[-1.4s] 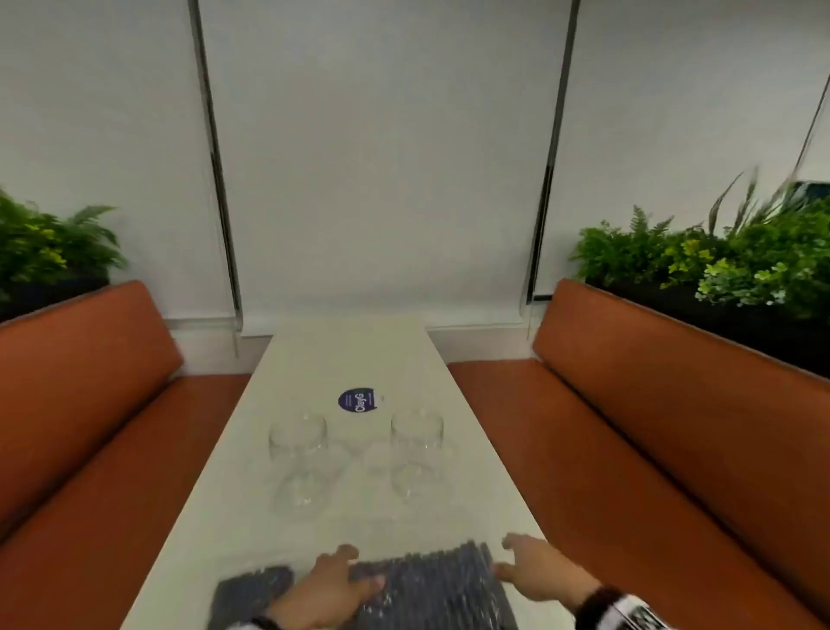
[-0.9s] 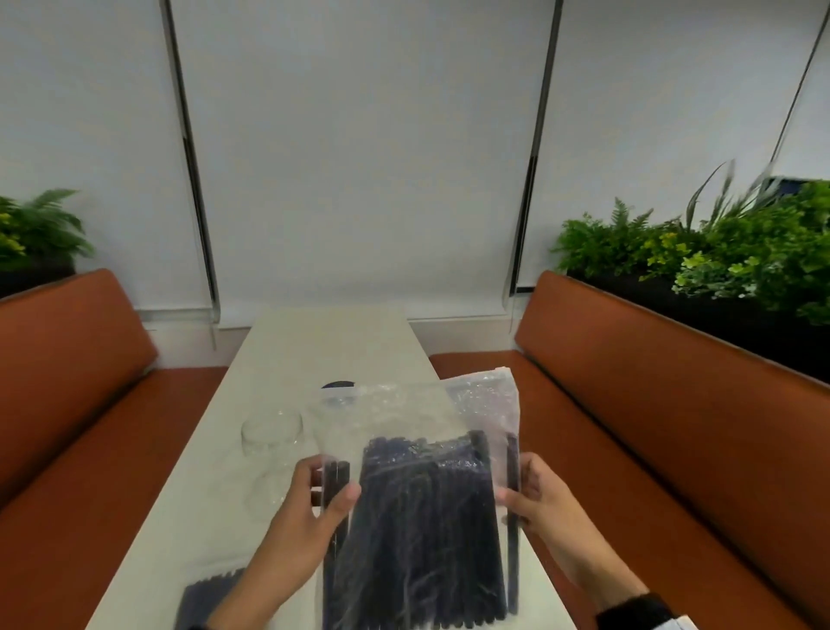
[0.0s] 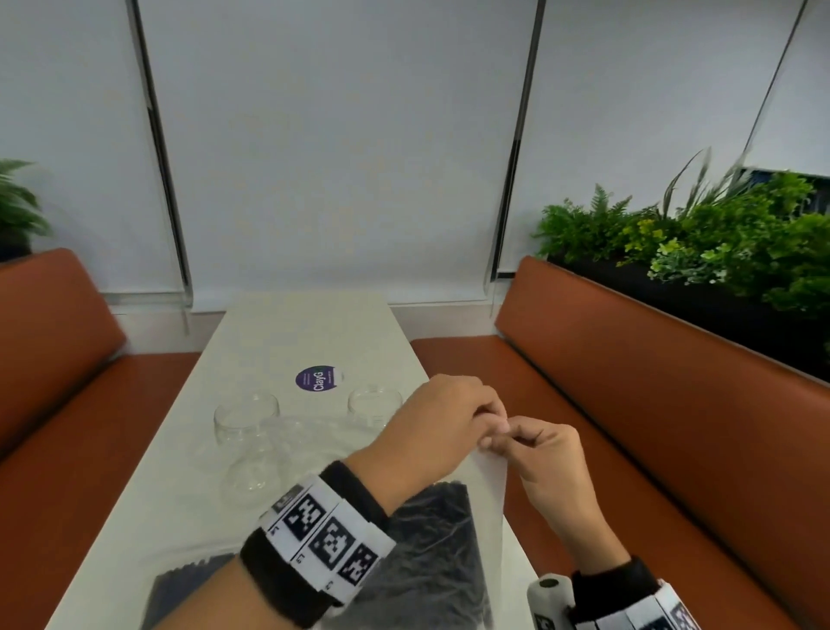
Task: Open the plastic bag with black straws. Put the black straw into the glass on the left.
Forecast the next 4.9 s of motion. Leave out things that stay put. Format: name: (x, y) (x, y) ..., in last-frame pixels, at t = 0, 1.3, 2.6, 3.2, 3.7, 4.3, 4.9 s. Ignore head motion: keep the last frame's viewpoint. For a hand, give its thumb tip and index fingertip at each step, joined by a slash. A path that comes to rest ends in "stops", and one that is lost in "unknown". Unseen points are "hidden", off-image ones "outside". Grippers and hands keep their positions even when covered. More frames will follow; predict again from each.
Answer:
wide clear plastic zip bag: (415, 526) (408, 519) (409, 544) (400, 552) (407, 541) (395, 548) (408, 550)
bundle of thick black straws: (421, 559) (411, 538) (409, 557) (404, 538) (410, 529) (395, 524) (411, 516)
left hand: (505, 409)/(508, 416) (372, 432)/(384, 436) (347, 494)/(361, 483) (372, 473)/(371, 488) (350, 506)/(336, 556) (367, 503)/(366, 513) (368, 498)/(370, 502)
right hand: (478, 430)/(474, 437) (429, 415)/(418, 424) (468, 484)/(459, 491) (473, 479)/(466, 450) (470, 458)/(461, 474) (456, 471)/(436, 498) (455, 484)/(426, 498)

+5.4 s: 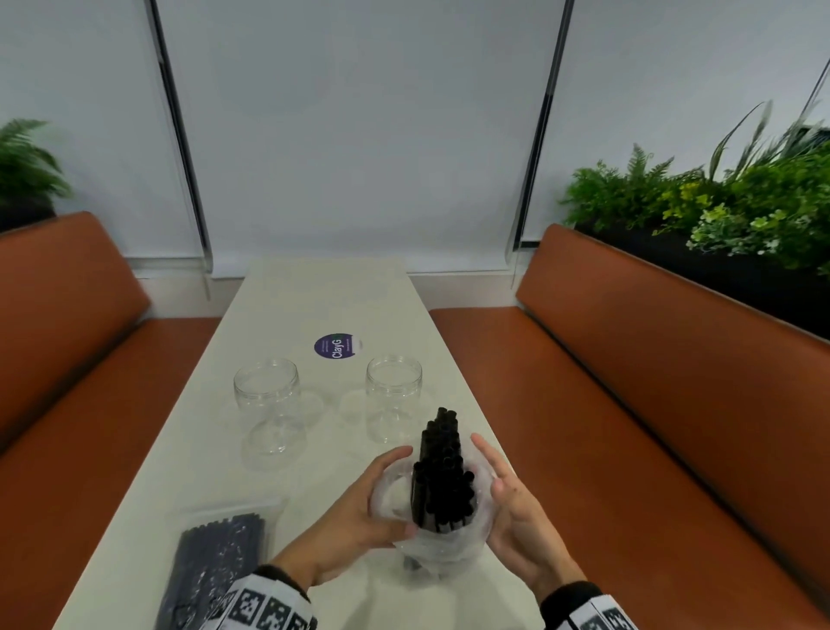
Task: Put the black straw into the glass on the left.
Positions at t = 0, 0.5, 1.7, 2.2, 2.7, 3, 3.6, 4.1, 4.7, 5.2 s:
wide clear plastic zip bag: (434, 522) (450, 507) (460, 539) (409, 447) (283, 439) (227, 290) (239, 286) (248, 307) (233, 326) (242, 342)
bundle of thick black straws: (441, 483) (447, 466) (464, 500) (409, 514) (273, 491) (233, 318) (246, 304) (251, 323) (238, 366) (246, 380)
left hand: (423, 534)/(418, 450) (453, 521)/(433, 444) (364, 505)/(367, 571) unknown
right hand: (480, 485)/(458, 439) (465, 509)/(449, 429) (466, 544)/(450, 474) (446, 541)/(398, 416) (284, 414)/(276, 433) (241, 314)/(267, 278) (255, 307)/(271, 276) (259, 328)/(276, 301) (258, 311)/(280, 278) (269, 329)/(258, 338)

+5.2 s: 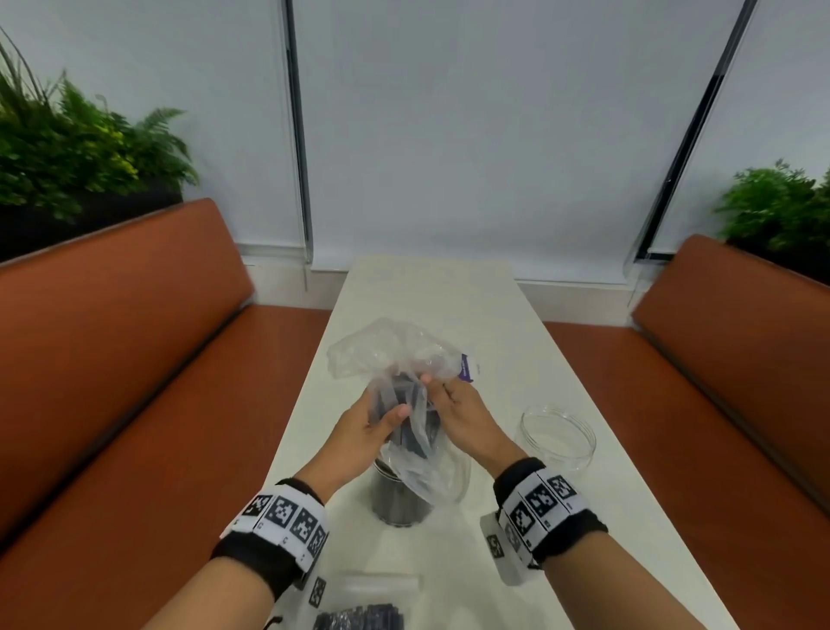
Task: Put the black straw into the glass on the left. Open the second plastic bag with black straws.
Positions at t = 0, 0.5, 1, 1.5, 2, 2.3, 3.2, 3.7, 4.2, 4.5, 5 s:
wide clear plastic zip bag: (409, 396) (688, 318) outside stops
bundle of thick black straws: (406, 444) (424, 462) stops
narrow clear plastic bag: (363, 604) (363, 604) (363, 604) outside outside outside outside outside outside outside outside
bundle of thin black straws: (361, 618) (361, 618) (361, 618) outside outside outside outside outside outside outside outside
left hand: (414, 399)/(410, 373) (423, 292)/(454, 308) outside/(504, 617) outside outside outside/(407, 576) (398, 579)/(416, 575) (407, 586)/(409, 582) (400, 606)/(398, 566) (414, 555)/(423, 565) (443, 502)/(422, 570)
right hand: (425, 370)/(405, 376) (682, 244)/(642, 248) outside/(667, 566) outside (444, 614)/(447, 622) (439, 613)/(429, 617) (447, 551)/(429, 563) (426, 567)/(415, 559) (394, 596)/(407, 582) (425, 562)/(435, 611) (417, 590)/(452, 601)

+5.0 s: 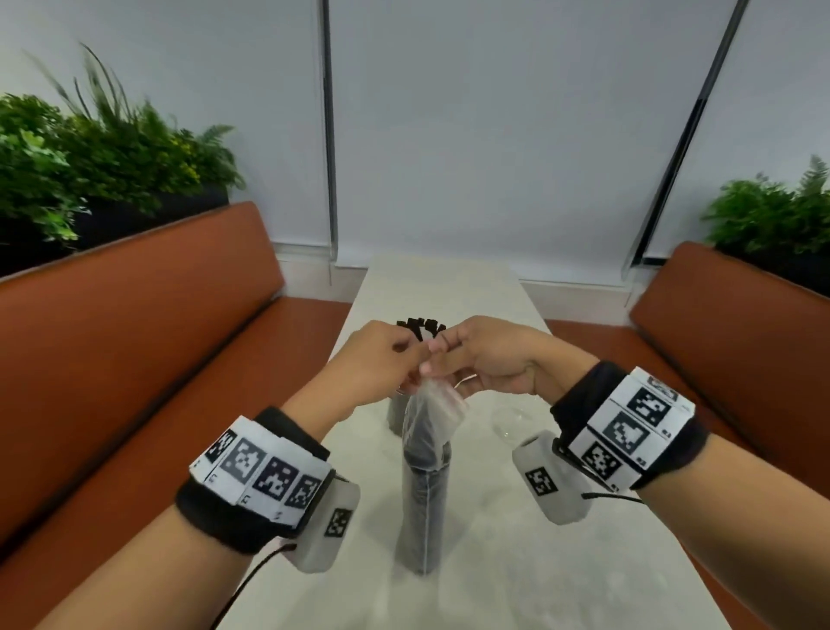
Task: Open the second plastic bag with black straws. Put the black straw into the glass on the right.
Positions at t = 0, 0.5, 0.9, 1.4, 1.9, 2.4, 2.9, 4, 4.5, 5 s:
narrow clear plastic bag: (427, 474) (437, 462) (433, 458) (437, 457) (469, 353) (544, 349) (723, 276) (550, 289) (570, 281) (555, 291)
bundle of thin black straws: (425, 504) (444, 507) (434, 496) (440, 496) (479, 389) (583, 335) (752, 264) (563, 304) (569, 304) (571, 311)
left hand: (434, 342)/(422, 371) (403, 326)/(408, 334) (422, 376)/(415, 369) (471, 408)/(452, 368) (482, 393)/(472, 414) (433, 343)/(446, 368) (517, 340)/(506, 337) (562, 384)/(531, 332) (562, 383)/(531, 325) (559, 389)/(526, 334)
right hand: (419, 378)/(435, 365) (472, 348)/(454, 351) (481, 345)/(458, 357) (473, 342)/(461, 341) (493, 387)/(416, 407) (587, 317)/(557, 314) (728, 256)/(739, 262) (554, 267)/(556, 248) (597, 264)/(596, 253) (549, 257)/(565, 210)

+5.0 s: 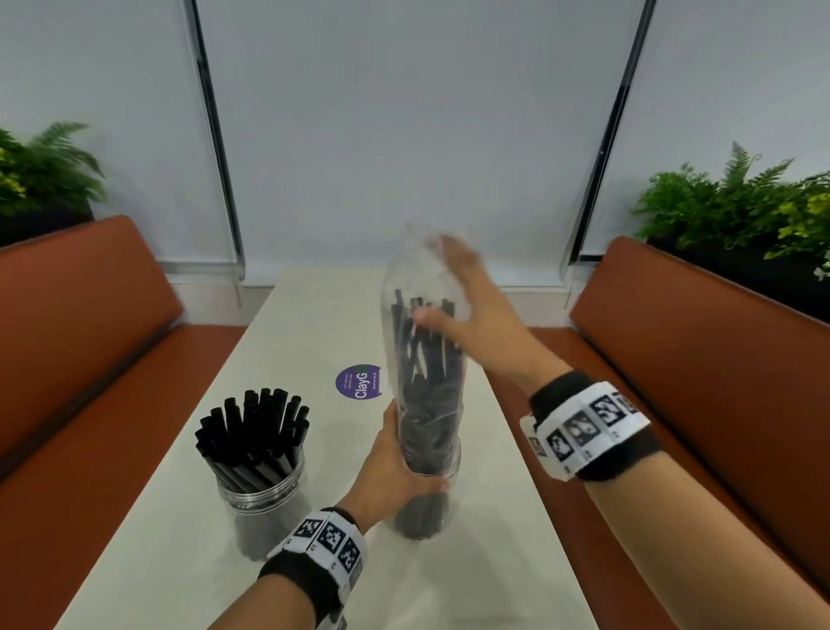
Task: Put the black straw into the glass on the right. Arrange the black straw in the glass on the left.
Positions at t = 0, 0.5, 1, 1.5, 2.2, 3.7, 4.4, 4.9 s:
narrow clear plastic bag: (424, 357) (421, 381) (427, 379) (436, 375) (421, 403) (354, 480) outside outside
bundle of thin black straws: (427, 413) (423, 424) (421, 428) (426, 443) (419, 459) (398, 482) stops
left hand: (456, 480)/(414, 397) (456, 479)/(415, 408) (450, 481)/(407, 398) (449, 484)/(414, 402) (448, 485)/(414, 407) outside/(122, 560) outside (174, 531)/(143, 444)
right hand: (412, 308)/(434, 233) (390, 325)/(396, 292) (414, 312)/(423, 280) (453, 290)/(433, 282) (398, 386)/(397, 331) (351, 432)/(335, 438) outside (256, 493)/(294, 433)

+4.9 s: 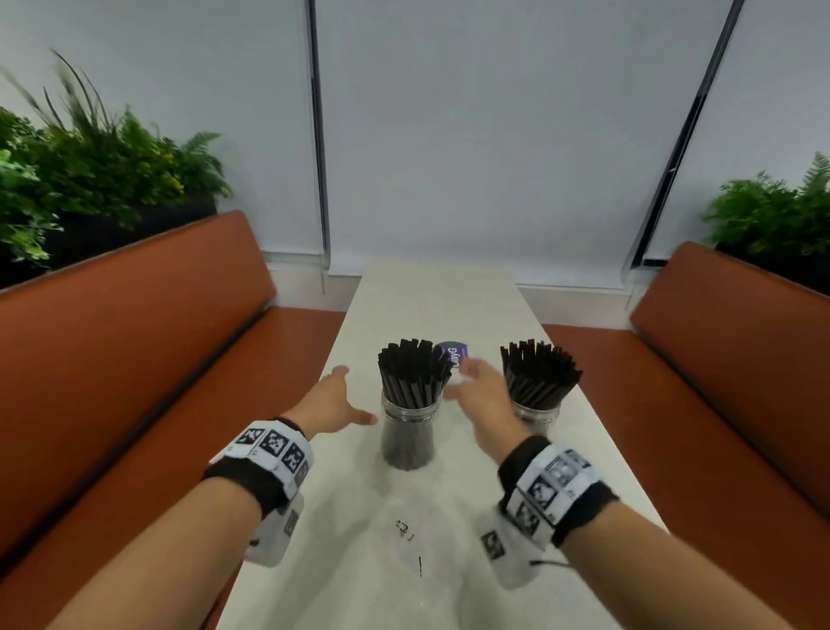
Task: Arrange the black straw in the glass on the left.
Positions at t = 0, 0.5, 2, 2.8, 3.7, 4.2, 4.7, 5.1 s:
bundle of thick black straws: (411, 399) (411, 389) (419, 400) (421, 401) (428, 399) (429, 390) (430, 399) (431, 398)
left hand: (381, 420)/(344, 367) (422, 391)/(402, 335) (438, 419)/(407, 350) (442, 419)/(423, 351) (447, 425)/(429, 349) (449, 401)/(436, 348) (445, 417)/(438, 359) (445, 410)/(438, 361)
right hand: (442, 396)/(456, 364) (394, 376)/(424, 345) (410, 392)/(422, 359) (409, 402)/(419, 366) (418, 408)/(431, 365) (417, 389)/(432, 351) (418, 401)/(432, 354) (421, 389)/(433, 347)

